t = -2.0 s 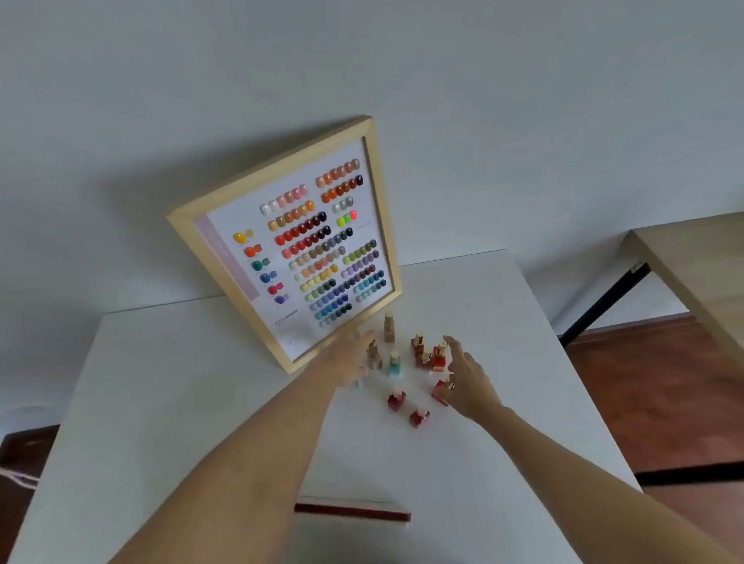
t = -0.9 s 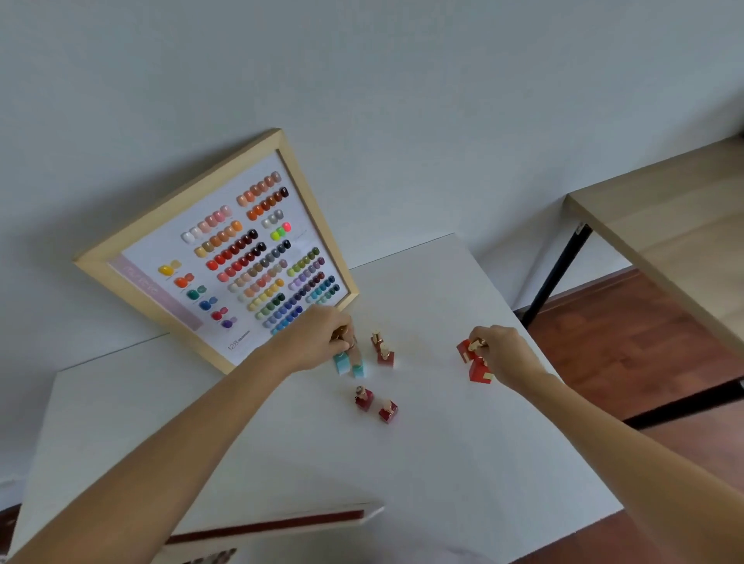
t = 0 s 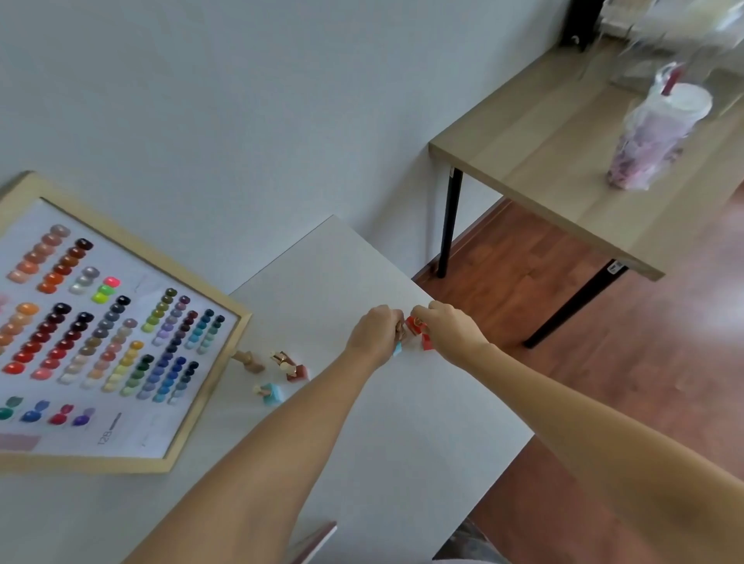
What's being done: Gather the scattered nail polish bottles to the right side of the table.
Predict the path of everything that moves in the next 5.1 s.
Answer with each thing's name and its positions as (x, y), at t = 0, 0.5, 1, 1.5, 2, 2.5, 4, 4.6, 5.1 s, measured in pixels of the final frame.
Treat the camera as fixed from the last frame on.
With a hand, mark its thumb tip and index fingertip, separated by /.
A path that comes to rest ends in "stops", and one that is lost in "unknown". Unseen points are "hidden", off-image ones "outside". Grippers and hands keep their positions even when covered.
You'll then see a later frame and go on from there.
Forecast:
teal nail polish bottle: (270, 394) (270, 394) (270, 394) (270, 394) (270, 394) (276, 400) (413, 359) (417, 352) (408, 347)
dusty rose nail polish bottle: (296, 372) (296, 372) (296, 372) (296, 372) (296, 372) (289, 367) (431, 357) (431, 351) (433, 348)
dark red nail polish bottle: (287, 426) (287, 426) (287, 426) (286, 429) (270, 412) hidden hidden hidden (399, 362)
dark red nail polish bottle: (313, 428) (313, 428) (313, 428) (310, 429) (307, 395) hidden (435, 373) (434, 366) (436, 362)
left hand: (391, 328)/(393, 330) (397, 339)/(397, 309) (283, 385)/(281, 380) (272, 423)/(273, 420) (260, 406)/(245, 364) (270, 398)/(263, 387) (405, 355)/(410, 340) (412, 350)/(408, 332) (381, 353)/(372, 332)
right hand: (435, 333)/(420, 318) (425, 338)/(415, 301) (360, 371)/(351, 361) (301, 428)/(288, 415) (298, 395)/(287, 374) (294, 383)/(279, 357) (439, 371)/(430, 358) (442, 365)/(432, 344) (409, 353)/(412, 340)

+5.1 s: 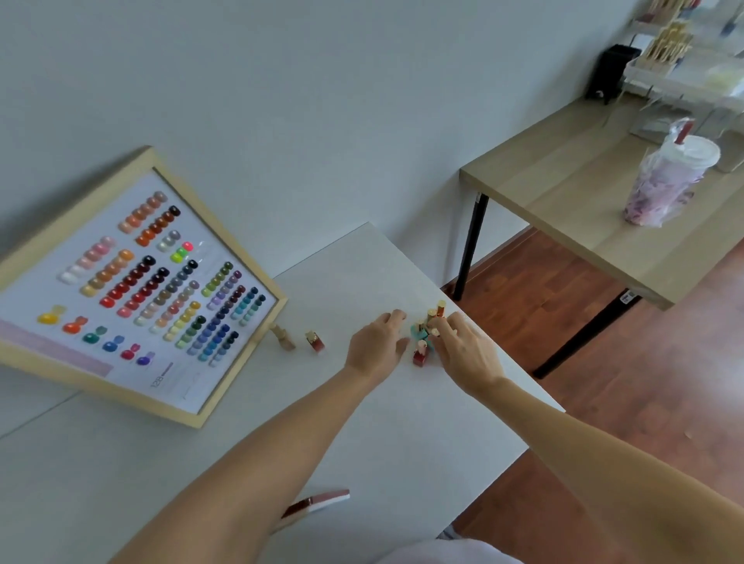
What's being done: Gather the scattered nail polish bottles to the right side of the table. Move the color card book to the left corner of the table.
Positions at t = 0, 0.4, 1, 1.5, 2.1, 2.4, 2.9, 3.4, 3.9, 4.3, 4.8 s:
open color card book: (312, 507) (312, 507) (312, 507) (312, 507) (312, 507) (312, 507) (312, 507) (312, 507) (312, 507) (206, 547) outside
beige nail polish bottle: (284, 340) (282, 339) (280, 338) (314, 319) (399, 303) (411, 306) (411, 307) hidden hidden hidden hidden
dusty rose nail polish bottle: (315, 342) (315, 342) (311, 342) (357, 302) (427, 295) (433, 298) (434, 299) hidden hidden hidden hidden
left hand: (408, 336)/(400, 317) (275, 336)/(269, 316) (267, 330)/(271, 320) (304, 311)/(307, 307) (388, 297)/(394, 292) (404, 297)/(410, 292) (400, 298)/(408, 280) (301, 330)/(298, 304) outside/(79, 547) outside outside
right hand: (433, 338)/(436, 328) (343, 332)/(341, 317) (307, 333)/(310, 332) (360, 293)/(361, 293) (433, 283)/(429, 283) (437, 283)/(429, 284) (434, 281)/(424, 274) (367, 311)/(362, 307) (208, 477)/(227, 468) outside/(219, 544) (136, 551)/(151, 532)

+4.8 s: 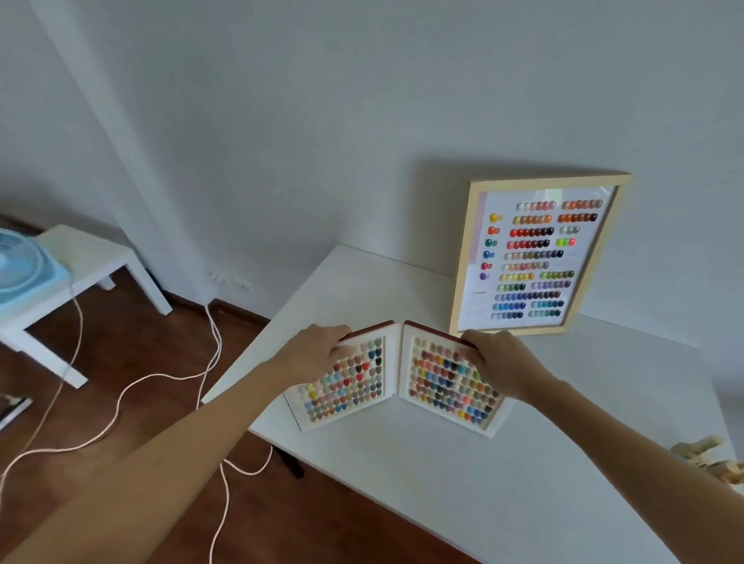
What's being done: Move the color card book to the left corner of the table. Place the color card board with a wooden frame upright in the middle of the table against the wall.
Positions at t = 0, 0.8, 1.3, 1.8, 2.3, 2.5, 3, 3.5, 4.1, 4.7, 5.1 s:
wooden-framed color card board: (532, 258) (532, 258) (532, 258) (532, 258) (532, 258) (524, 255) (519, 257) (518, 248) (517, 245) (504, 238) (504, 238)
open color card book: (398, 370) (322, 302) (313, 298) (321, 294) (365, 317) stops
left hand: (350, 346)/(351, 342) (273, 265)/(269, 271) (268, 255)/(264, 261) (316, 230)/(307, 210) (460, 253)/(456, 227) (476, 272)/(471, 239) (473, 272)/(467, 231) (468, 245)/(459, 209) (462, 248)/(459, 207) (492, 268)/(493, 229) (586, 351)/(597, 324)
right hand: (459, 346)/(460, 348) (346, 247)/(348, 251) (333, 240)/(333, 243) (357, 224)/(359, 221) (513, 241)/(506, 237) (572, 262)/(570, 250) (574, 278)/(605, 234) (569, 291)/(597, 248) (566, 290)/(592, 250) (644, 323)/(668, 284) outside

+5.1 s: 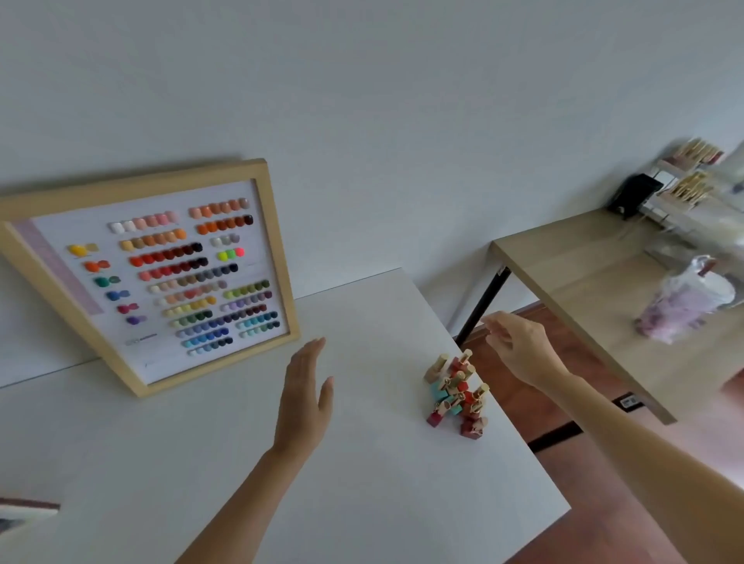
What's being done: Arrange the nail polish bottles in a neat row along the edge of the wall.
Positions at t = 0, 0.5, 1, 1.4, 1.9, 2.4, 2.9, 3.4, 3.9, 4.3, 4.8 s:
beige nail polish bottle: (435, 370) (435, 370) (437, 371) (430, 361) (422, 349) (414, 337) (373, 290) (371, 279) (371, 267) (367, 272) (370, 264)
beige nail polish bottle: (448, 384) (448, 384) (448, 384) (449, 384) (451, 382) (417, 346) (376, 297) (373, 285) (375, 280) (370, 284) (372, 277)
bright red nail polish bottle: (462, 385) (462, 385) (462, 385) (462, 379) (465, 375) (441, 337) (404, 280) (396, 274) (390, 273) stops
dusty rose nail polish bottle: (460, 364) (460, 364) (468, 366) (462, 354) (454, 339) (446, 325) (428, 301) (412, 279) (397, 260) stops
left hand: (329, 375)/(322, 339) (435, 376)/(436, 360) (448, 359)/(450, 349) (448, 365)/(454, 365) (461, 372)/(456, 363) (421, 328)/(416, 323) (374, 284)/(372, 285) (371, 272)/(369, 275) (377, 272)/(370, 270) (376, 298)/(359, 277) (380, 285)/(372, 280)
right hand: (492, 338)/(483, 322) (481, 353)/(471, 345) (478, 356)/(470, 360) (467, 375)/(462, 364) (475, 358)/(466, 353) (450, 319)/(442, 319) (411, 264)/(403, 268) (402, 259)/(394, 262) (397, 265)/(387, 260) (400, 290)/(407, 270) (390, 277)/(400, 264)

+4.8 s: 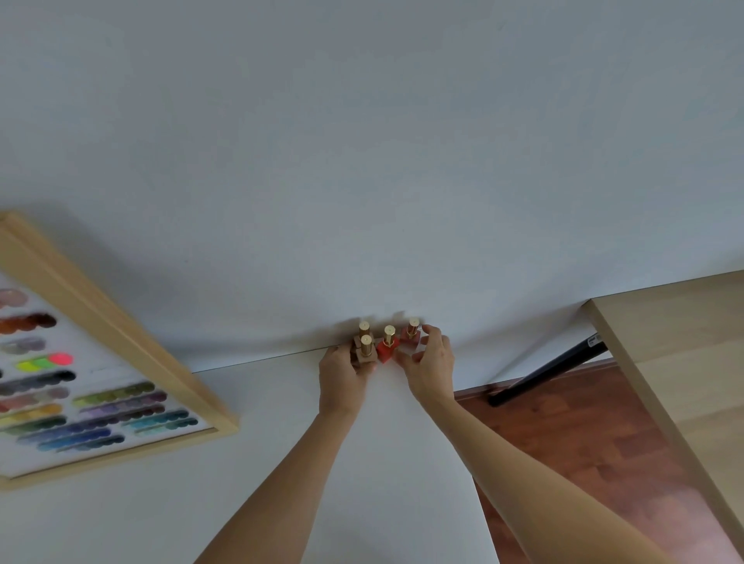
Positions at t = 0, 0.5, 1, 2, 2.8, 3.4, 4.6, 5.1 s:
bright red nail polish bottle: (388, 345) (387, 338) (389, 332) stops
bright red nail polish bottle: outside outside outside outside outside (427, 435) (391, 346) (391, 347)
dark red nail polish bottle: outside outside outside outside outside (338, 449) (353, 342) (346, 344)
left hand: (376, 364)/(366, 353) (385, 353)/(358, 343) (394, 352)/(362, 344) outside outside (328, 460)/(332, 450) (351, 337)/(341, 334) outside
right hand: (397, 351)/(420, 328) (422, 341)/(420, 334) (419, 339)/(414, 336) outside outside (440, 431)/(441, 421) (413, 339)/(388, 330) (468, 548)/(459, 545)

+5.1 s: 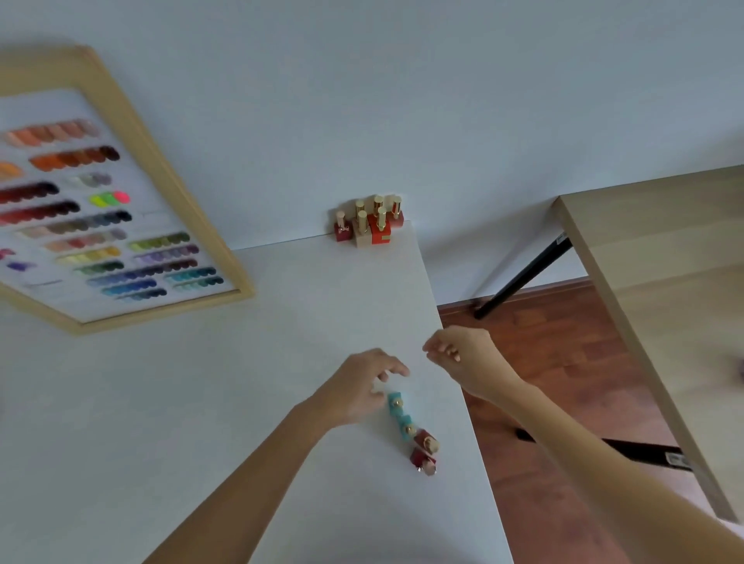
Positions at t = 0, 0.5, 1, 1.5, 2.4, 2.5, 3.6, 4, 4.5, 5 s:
teal nail polish bottle: (395, 404) (387, 429) (380, 445) (387, 440) (332, 297) (327, 281) (326, 241) stops
teal nail polish bottle: (407, 428) (404, 432) (397, 437) (397, 433) (327, 284) (321, 267) (321, 225) stops
dusty rose nail polish bottle: (425, 442) (425, 442) (425, 442) (428, 443) (419, 282) (415, 264) (403, 224) (398, 226) stops
left hand: (379, 392)/(407, 376) (386, 444)/(389, 429) (382, 463)/(385, 412) (388, 463)/(402, 424) (342, 309)/(330, 283) (336, 291)/(324, 267) (331, 247)/(321, 236) (334, 245)/(326, 239) (327, 266)/(315, 250) (325, 356)/(310, 332)
right hand: (432, 352)/(426, 352) (404, 442)/(410, 423) (419, 430)/(400, 418) (432, 456)/(420, 438) (432, 275)/(423, 268) (432, 257)/(419, 250) (409, 230)/(409, 219) (401, 234)/(399, 235) (412, 258)/(419, 239) (438, 395)/(421, 391)

